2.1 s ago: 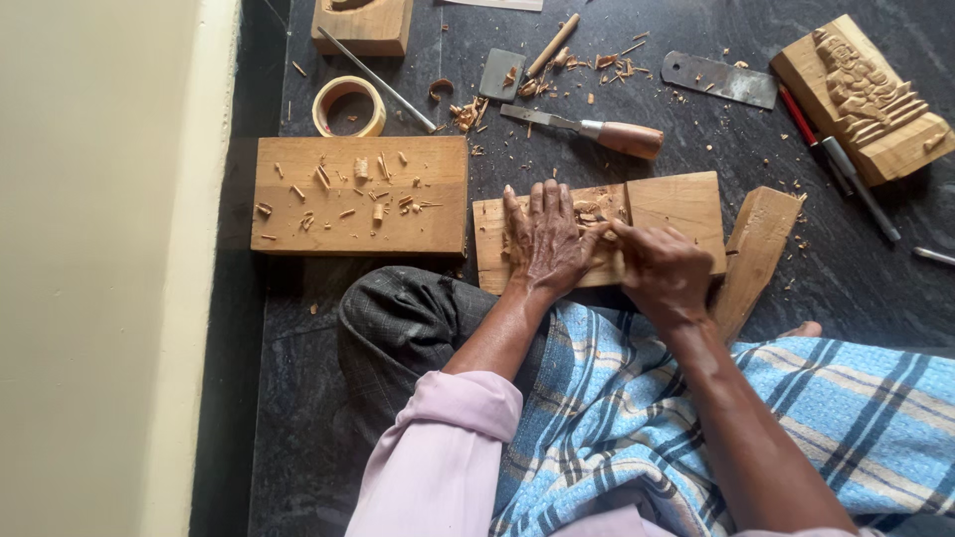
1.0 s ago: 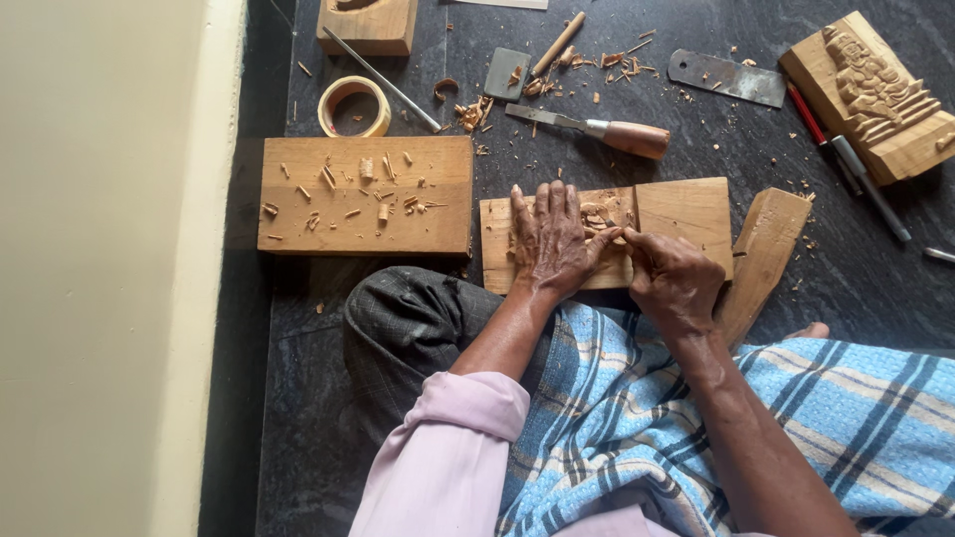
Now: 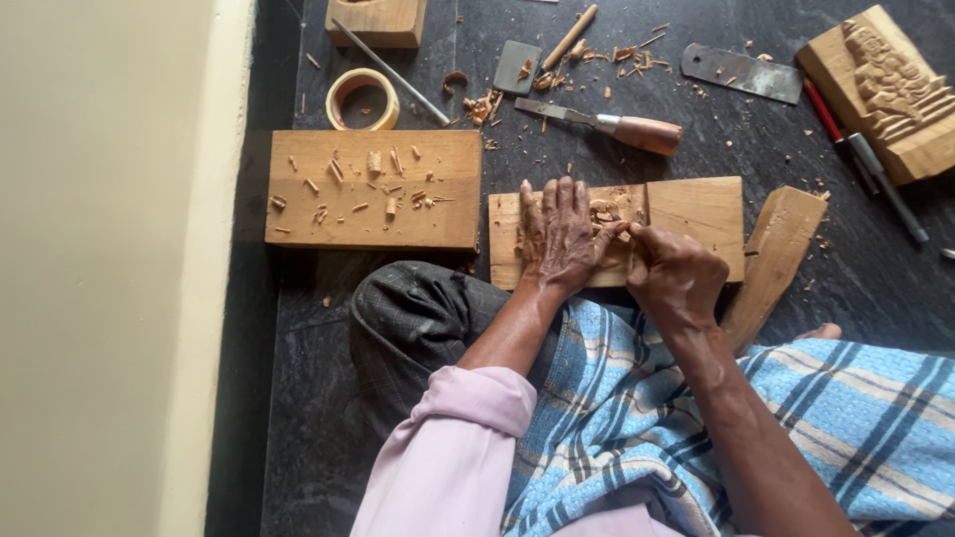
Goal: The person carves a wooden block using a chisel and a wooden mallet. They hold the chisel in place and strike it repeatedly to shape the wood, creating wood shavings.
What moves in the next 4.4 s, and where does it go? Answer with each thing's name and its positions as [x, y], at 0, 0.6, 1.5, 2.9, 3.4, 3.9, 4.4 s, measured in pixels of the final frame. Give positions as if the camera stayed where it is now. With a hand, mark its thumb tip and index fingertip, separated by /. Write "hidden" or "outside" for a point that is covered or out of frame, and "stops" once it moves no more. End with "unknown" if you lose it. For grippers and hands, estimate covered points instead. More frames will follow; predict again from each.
right hand: [637, 232]/[636, 235] [636, 242]/[637, 229] [632, 241]/[632, 230] [626, 238]/[636, 249] [629, 237]/[631, 237] [652, 216]/[641, 213] [643, 240]/[641, 235]

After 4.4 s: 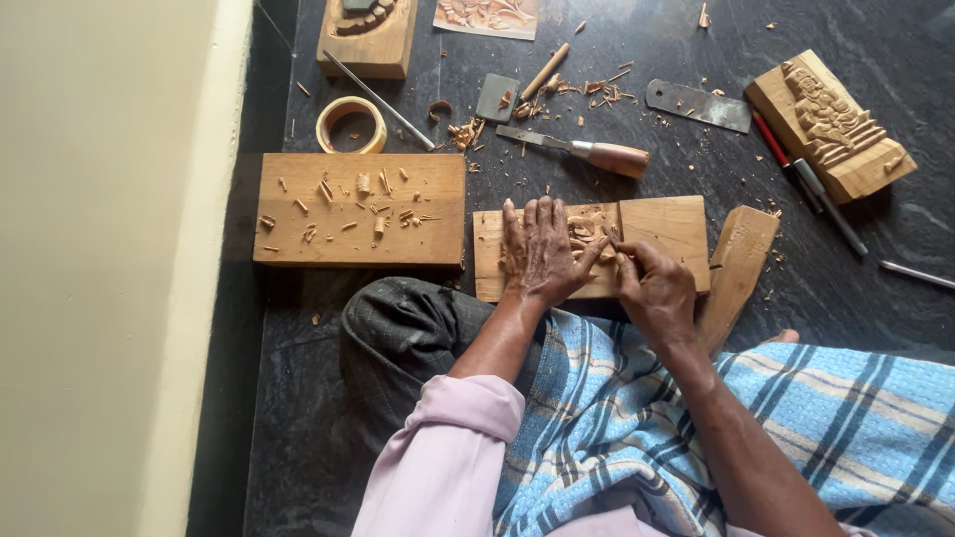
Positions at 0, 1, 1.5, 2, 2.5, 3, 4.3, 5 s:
wooden block with partly carved relief: [591, 249] [598, 241] [601, 233] [588, 230] [588, 230] [587, 222] stops
thin all-metal chisel: [615, 240] [721, 230] [716, 211] [654, 220] [630, 219] [605, 226] [596, 223] [601, 209]
left hand: [605, 243]/[553, 199] [599, 299]/[533, 205] [605, 313]/[534, 224] [639, 236]/[650, 183] [631, 235]/[574, 180] [608, 221]/[533, 201] [601, 212]/[534, 201] [602, 210]/[534, 199]
right hand: [619, 255]/[617, 251] [742, 245]/[736, 235] [734, 208]/[742, 191] [662, 214]/[683, 189] [652, 229]/[652, 224] [612, 229]/[611, 220] [610, 228]/[604, 217] [616, 221]/[611, 214]

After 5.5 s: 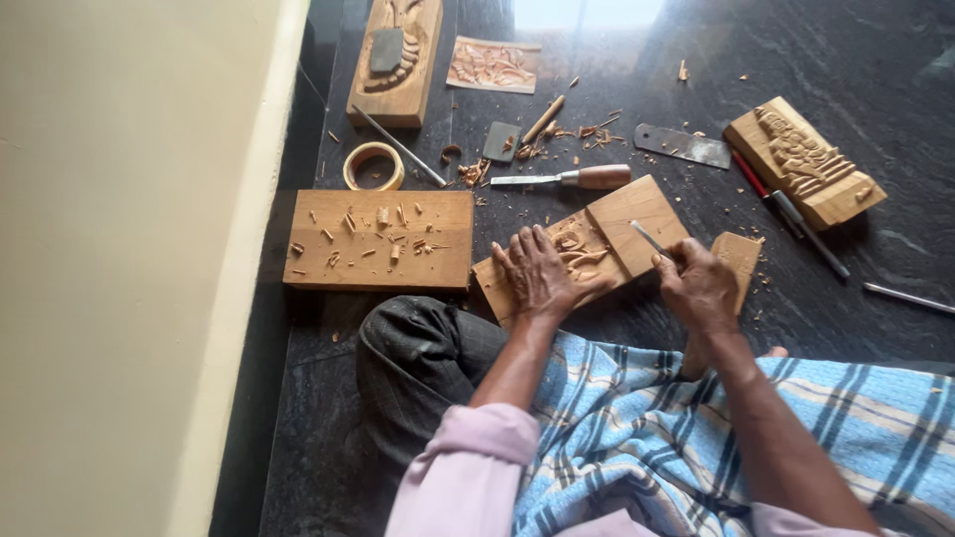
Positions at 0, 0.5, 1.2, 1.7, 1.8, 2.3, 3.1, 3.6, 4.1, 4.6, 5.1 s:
wooden block with partly carved relief: [583, 252] [587, 247] [581, 253] [582, 261] [581, 256] [620, 257] [532, 236] [519, 226] stops
thin all-metal chisel: [652, 242] [657, 235] [663, 239] [684, 232] [682, 226] [676, 233] [575, 189] [567, 195] [634, 272] [580, 221] [528, 228]
wooden mallet: [728, 283] [728, 283] [728, 283] [728, 283] [728, 283] [728, 283] [728, 283] [728, 283] [728, 283] [728, 283] [671, 287]
left hand: [615, 288]/[534, 224] [574, 312]/[522, 227] [554, 326]/[523, 228] [551, 326]/[527, 231] [562, 321]/[527, 229] [653, 314]/[563, 268] [570, 327]/[533, 274] [532, 278]/[516, 257] [652, 282]/[651, 242] [608, 217]/[597, 211] [578, 219]/[581, 232]
right hand: [656, 258]/[666, 258] [658, 250]/[667, 254] [660, 253]/[676, 251] [667, 252]/[690, 245] [668, 251]/[683, 247] [645, 252]/[670, 250] [549, 212]/[566, 203] [565, 211]/[566, 225] [648, 278]/[658, 239] [714, 296]/[774, 286] [655, 283]/[675, 289]

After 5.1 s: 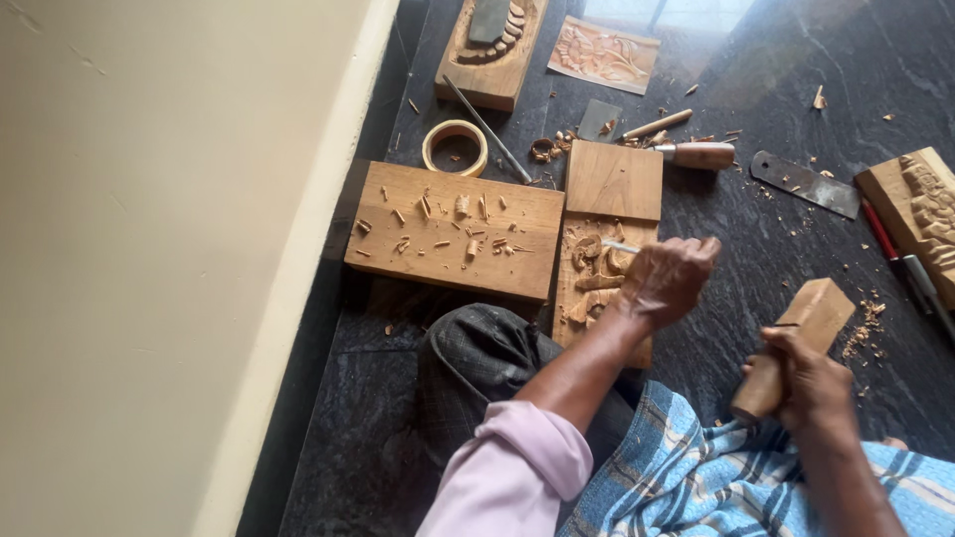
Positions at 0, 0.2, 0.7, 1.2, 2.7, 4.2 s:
wooden mallet: [794, 348] [782, 346] [784, 341] [783, 344] [746, 322] [728, 310]
left hand: [694, 250]/[693, 264] [704, 250]/[705, 252] [719, 257]/[696, 268] [708, 257]/[691, 270] [700, 250]/[692, 259] [688, 246]/[689, 249]
right hand: [769, 336]/[784, 344] [754, 332]/[763, 333] [756, 328]/[764, 331] [755, 331]/[765, 332] [697, 343]/[754, 304] [683, 337]/[762, 289]

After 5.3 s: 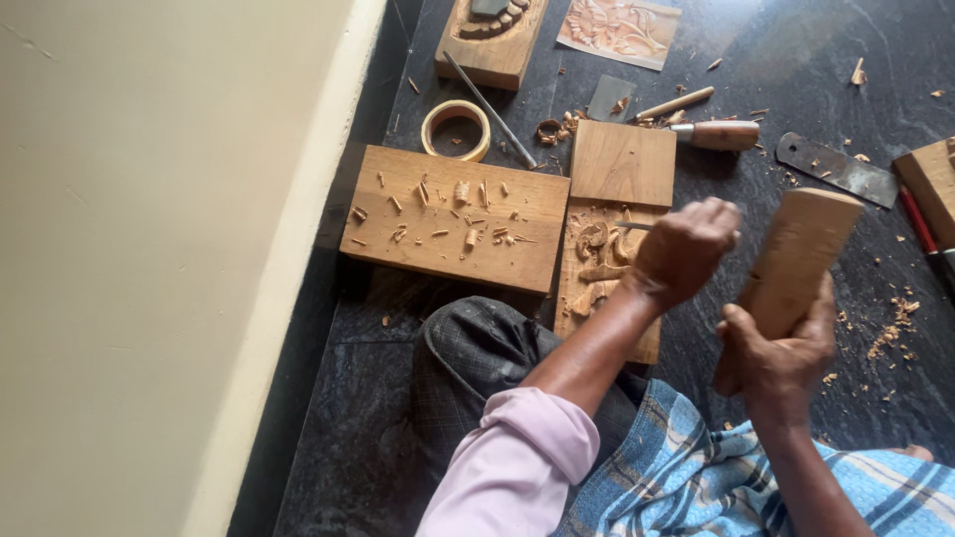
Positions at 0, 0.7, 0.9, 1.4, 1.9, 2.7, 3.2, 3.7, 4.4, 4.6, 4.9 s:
thin all-metal chisel: [640, 225] [617, 227] [616, 227] [610, 225] [620, 221] [613, 224] [609, 223] [610, 221] stops
wooden mallet: [786, 283] [783, 289] [753, 285] [746, 277] [800, 249] [763, 250] [747, 251] [776, 235] [765, 216] [767, 213] [769, 202]
left hand: [729, 224]/[725, 213] [702, 216]/[698, 225] [696, 220]/[697, 224] [697, 206]/[693, 218] [719, 198]/[707, 211] [706, 201]/[697, 212] [704, 199]/[691, 210] [701, 191]/[693, 206] [696, 180]/[687, 189] [689, 168]/[686, 186] [685, 170]/[685, 188]
right hand: [725, 309]/[795, 266] [724, 311]/[774, 286] [701, 319]/[769, 265] [703, 308]/[776, 249] [733, 288]/[811, 237] [709, 297]/[775, 235] [713, 293]/[785, 231] [728, 281]/[790, 215] [740, 263]/[795, 197] [737, 260]/[788, 194] [738, 255]/[782, 187]

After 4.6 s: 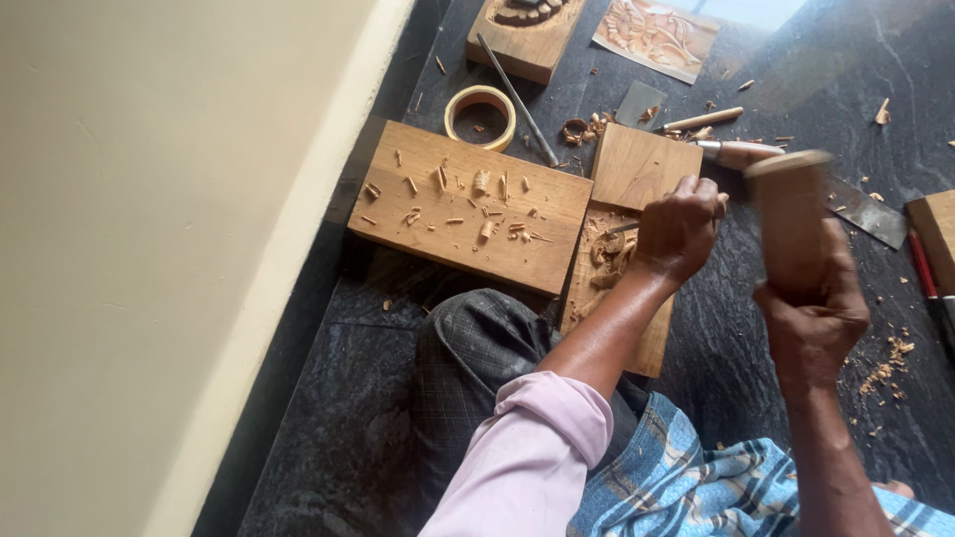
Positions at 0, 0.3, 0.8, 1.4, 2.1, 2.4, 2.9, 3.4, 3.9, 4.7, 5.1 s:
wooden mallet: [794, 240] [796, 230] [851, 240] [784, 221] [768, 202] [825, 187] [851, 193] [765, 187] [771, 163] [824, 167] [793, 142]
left hand: [717, 188]/[710, 204] [714, 188]/[710, 207] [722, 192]/[712, 205] [709, 184]/[708, 195] [706, 176]/[697, 195] [723, 174]/[719, 171] [712, 175]/[702, 186] [704, 171]/[695, 179] [692, 167]/[687, 177] [704, 170]/[694, 185] [698, 155]/[693, 169]
right hand: [758, 282]/[818, 223] [759, 277]/[812, 216] [796, 287]/[867, 237] [775, 270]/[830, 200] [783, 246]/[815, 181] [789, 246]/[847, 182] [804, 253]/[858, 201] [786, 232]/[814, 168] [783, 216]/[811, 148] [801, 231]/[848, 168] [801, 202]/[834, 128]

